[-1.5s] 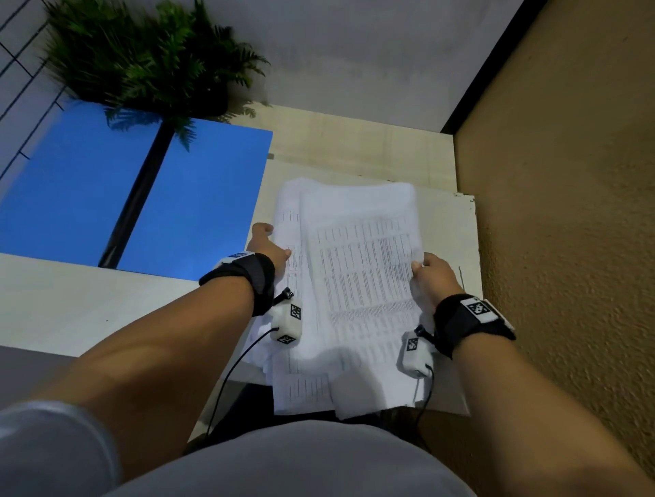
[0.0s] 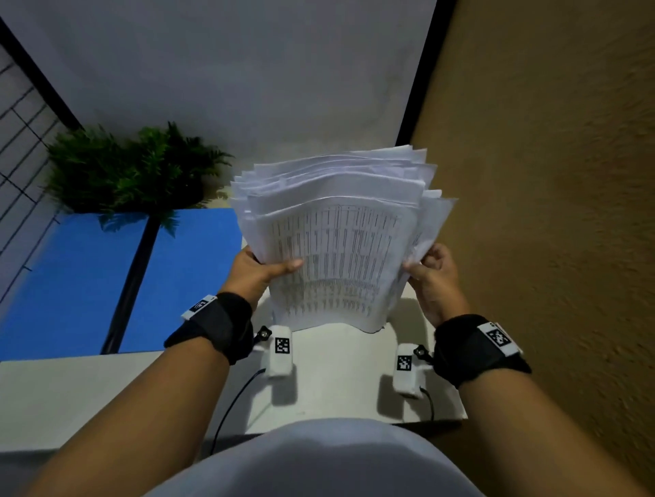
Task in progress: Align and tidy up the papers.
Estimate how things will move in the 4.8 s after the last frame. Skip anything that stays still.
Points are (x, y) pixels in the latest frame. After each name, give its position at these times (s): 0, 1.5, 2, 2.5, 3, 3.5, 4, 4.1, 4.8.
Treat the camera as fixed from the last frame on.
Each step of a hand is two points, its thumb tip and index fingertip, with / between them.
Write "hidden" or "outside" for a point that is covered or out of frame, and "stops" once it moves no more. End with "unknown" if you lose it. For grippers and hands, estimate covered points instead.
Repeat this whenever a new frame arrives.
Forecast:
stack of printed white papers: (338, 246) (341, 261) (338, 270) (338, 270) (331, 269) (334, 261) (342, 258) (344, 259) (330, 254)
left hand: (303, 265)/(290, 241) (291, 214)/(267, 190) (274, 213)/(265, 196) (281, 205)/(273, 230) (268, 195)/(277, 204) (315, 241)/(282, 204) (319, 243)/(296, 218) (321, 247)/(300, 220) (288, 200)/(258, 178)
right hand: (395, 261)/(410, 246) (380, 251)/(470, 186) (419, 226)/(412, 214) (396, 233)/(397, 219) (391, 230)/(395, 218) (388, 229)/(404, 206) (374, 240)/(395, 219) (370, 247)/(395, 224) (371, 231)/(396, 199)

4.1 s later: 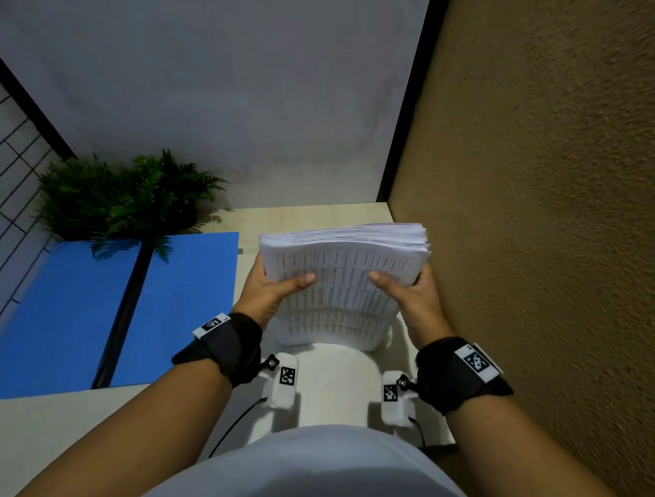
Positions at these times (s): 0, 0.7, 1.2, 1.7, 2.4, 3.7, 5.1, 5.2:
stack of printed white papers: (341, 287) (328, 285) (326, 280) (335, 269) (333, 283) (345, 269) (338, 311) (338, 310)
left hand: (319, 277)/(297, 249) (287, 234)/(257, 212) (313, 256)/(261, 215) (318, 266)/(282, 230) (291, 277)/(278, 248) (307, 257)/(298, 225) (287, 316)/(269, 293) (285, 319)/(270, 299)
right hand: (367, 275)/(389, 251) (367, 261)/(390, 229) (360, 262)/(383, 238) (361, 252)/(392, 220) (364, 272)/(398, 245) (354, 248)/(345, 249) (387, 321)/(402, 297) (394, 319)/(410, 293)

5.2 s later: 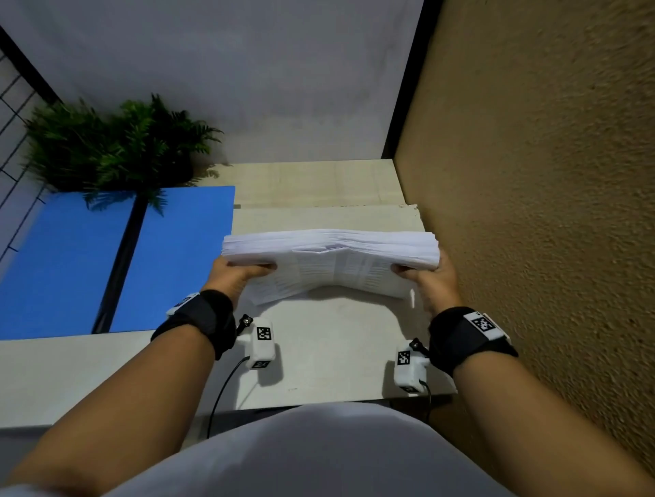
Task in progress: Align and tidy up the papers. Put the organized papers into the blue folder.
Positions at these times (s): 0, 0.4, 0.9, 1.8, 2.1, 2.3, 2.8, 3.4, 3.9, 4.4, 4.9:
stack of printed white papers: (332, 262) (327, 262) (296, 214) (315, 224) (292, 211) (245, 221) (228, 240) (201, 284) (193, 288) hidden hidden
blue folder with black spine: (119, 262) (119, 262) (119, 262) (119, 262) (119, 262) (119, 262) (123, 261) (143, 310) (114, 306) (190, 292) (117, 307)
left hand: (277, 270)/(263, 251) (268, 270)/(259, 249) (264, 234)/(246, 215) (292, 234)/(279, 223) (256, 212)/(250, 200) (205, 211)/(205, 211) (117, 310)/(110, 314) (61, 364)/(44, 365) (10, 335)/(1, 323) (159, 322)/(149, 307) (61, 330)/(46, 325)
right hand: (389, 273)/(407, 247) (360, 261)/(342, 202) (339, 213)/(340, 199) (341, 225)/(360, 193) (330, 241)/(333, 226) (303, 263)/(306, 255) (271, 274)/(272, 266) (233, 312)/(247, 306) (222, 322)/(249, 299) (243, 267)/(238, 298) (158, 339)/(153, 326)

